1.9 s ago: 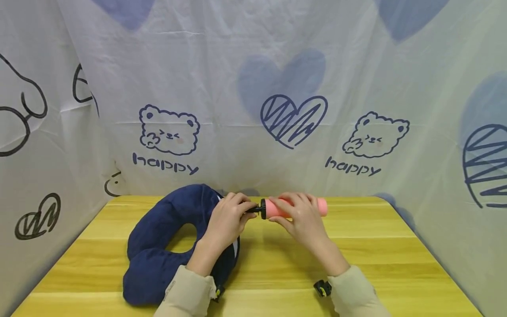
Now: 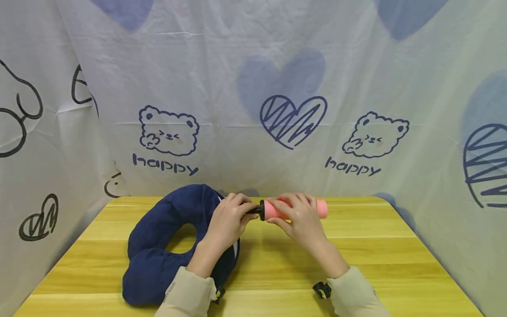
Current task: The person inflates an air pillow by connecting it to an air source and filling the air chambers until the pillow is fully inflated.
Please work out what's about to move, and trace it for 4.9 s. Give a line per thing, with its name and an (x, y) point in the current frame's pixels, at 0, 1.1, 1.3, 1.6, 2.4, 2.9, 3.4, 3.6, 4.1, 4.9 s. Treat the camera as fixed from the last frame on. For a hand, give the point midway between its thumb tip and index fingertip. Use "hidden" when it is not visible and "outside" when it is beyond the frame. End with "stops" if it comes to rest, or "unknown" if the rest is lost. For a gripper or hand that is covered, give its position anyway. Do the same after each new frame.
navy blue inflatable neck pillow: (170, 221) (160, 226) (155, 225) (151, 223) (171, 224) (170, 226) (167, 229) (162, 228) (151, 227) (171, 228)
pink hand pump with black nozzle: (272, 210) (284, 206) (289, 202) (291, 200) (273, 212) (273, 211) (280, 210) (284, 207) (291, 201) (275, 214)
left hand: (256, 208) (243, 205) (237, 203) (233, 200) (257, 210) (257, 211) (251, 210) (245, 207) (236, 203) (258, 213)
right hand: (266, 208) (281, 204) (286, 201) (290, 199) (268, 209) (269, 210) (276, 208) (281, 205) (289, 201) (269, 212)

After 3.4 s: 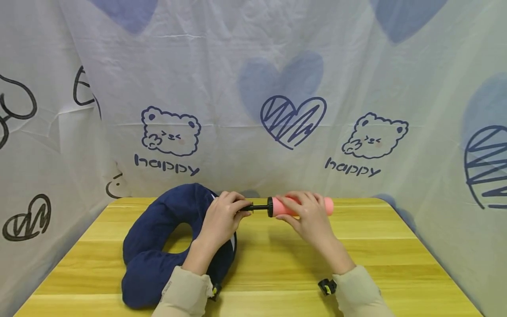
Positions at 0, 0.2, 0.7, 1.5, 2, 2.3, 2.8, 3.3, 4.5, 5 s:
navy blue inflatable neck pillow: (167, 221) (162, 220) (152, 218) (171, 220) (169, 220) (164, 218) (154, 214) (167, 220) (166, 219) (154, 217)
pink hand pump with black nozzle: (277, 207) (282, 204) (289, 199) (272, 210) (275, 208) (280, 204) (288, 197) (275, 208) (276, 206) (289, 199)
left hand: (250, 206) (244, 203) (235, 199) (256, 209) (252, 206) (246, 202) (235, 197) (253, 208) (250, 205) (235, 199)
right hand: (274, 204) (279, 202) (286, 198) (267, 209) (271, 206) (276, 202) (285, 197) (271, 206) (272, 204) (286, 198)

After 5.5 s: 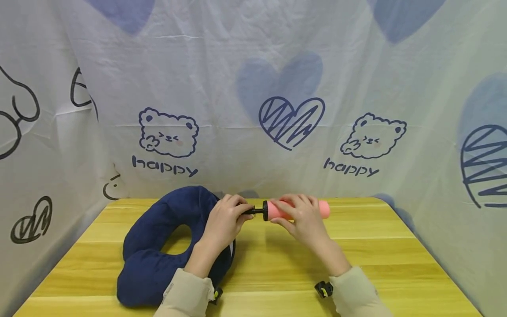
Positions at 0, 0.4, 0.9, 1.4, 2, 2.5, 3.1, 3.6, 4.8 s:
navy blue inflatable neck pillow: (166, 223) (170, 222) (167, 222) (156, 220) (165, 223) (168, 223) (165, 222) (155, 220) (168, 223)
pink hand pump with black nozzle: (273, 210) (271, 212) (273, 208) (284, 202) (274, 210) (270, 211) (275, 207) (286, 200) (272, 211)
left hand: (252, 209) (256, 210) (251, 207) (238, 201) (252, 209) (255, 210) (250, 207) (236, 200) (255, 210)
right hand: (270, 208) (265, 209) (269, 206) (281, 200) (270, 208) (265, 210) (271, 205) (283, 199) (267, 210)

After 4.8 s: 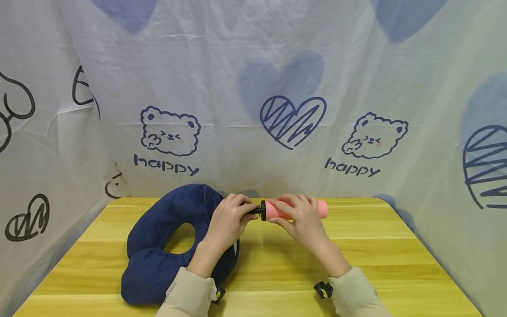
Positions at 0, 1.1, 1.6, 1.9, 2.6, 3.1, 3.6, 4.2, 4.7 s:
navy blue inflatable neck pillow: (170, 221) (152, 218) (166, 221) (169, 220) (167, 219) (158, 219) (151, 218) (165, 220) (170, 222)
pink hand pump with black nozzle: (273, 210) (287, 199) (274, 208) (272, 209) (275, 206) (284, 202) (289, 198) (275, 207) (272, 210)
left hand: (256, 209) (234, 198) (253, 207) (256, 209) (251, 205) (240, 200) (233, 197) (251, 205) (256, 209)
right hand: (268, 208) (285, 198) (271, 206) (267, 208) (271, 205) (281, 200) (287, 197) (271, 205) (266, 209)

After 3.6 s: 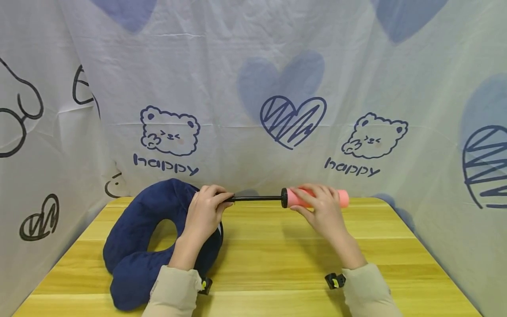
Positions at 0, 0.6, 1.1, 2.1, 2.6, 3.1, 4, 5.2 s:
navy blue inflatable neck pillow: (151, 217) (165, 220) (169, 222) (161, 219) (151, 217) (159, 221) (170, 221) (157, 220)
pink hand pump with black nozzle: (289, 198) (275, 206) (272, 210) (281, 203) (289, 197) (281, 204) (272, 210) (285, 202)
left hand: (233, 197) (251, 205) (256, 209) (243, 202) (231, 196) (243, 203) (255, 209) (239, 201)
right hand: (287, 197) (271, 205) (267, 209) (277, 202) (288, 197) (278, 203) (267, 209) (281, 201)

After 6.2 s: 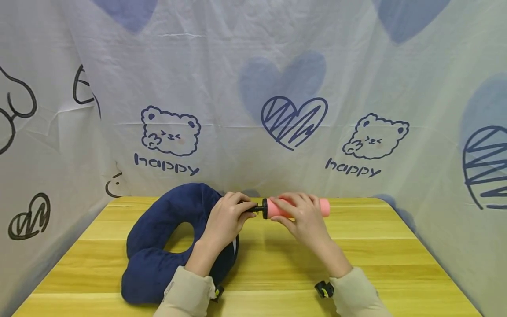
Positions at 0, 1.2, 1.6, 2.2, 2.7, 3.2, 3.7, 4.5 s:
navy blue inflatable neck pillow: (169, 220) (164, 221) (168, 221) (168, 222) (172, 221) (174, 226) (175, 232) (174, 228)
pink hand pump with black nozzle: (273, 208) (277, 207) (273, 210) (270, 212) (272, 217) (273, 223) stops
left hand: (254, 207) (249, 205) (255, 209) (255, 210) (257, 212) (240, 214) (234, 218) (229, 219)
right hand: (269, 207) (274, 205) (268, 209) (263, 210) (259, 211) (260, 218) (264, 221) (265, 220)

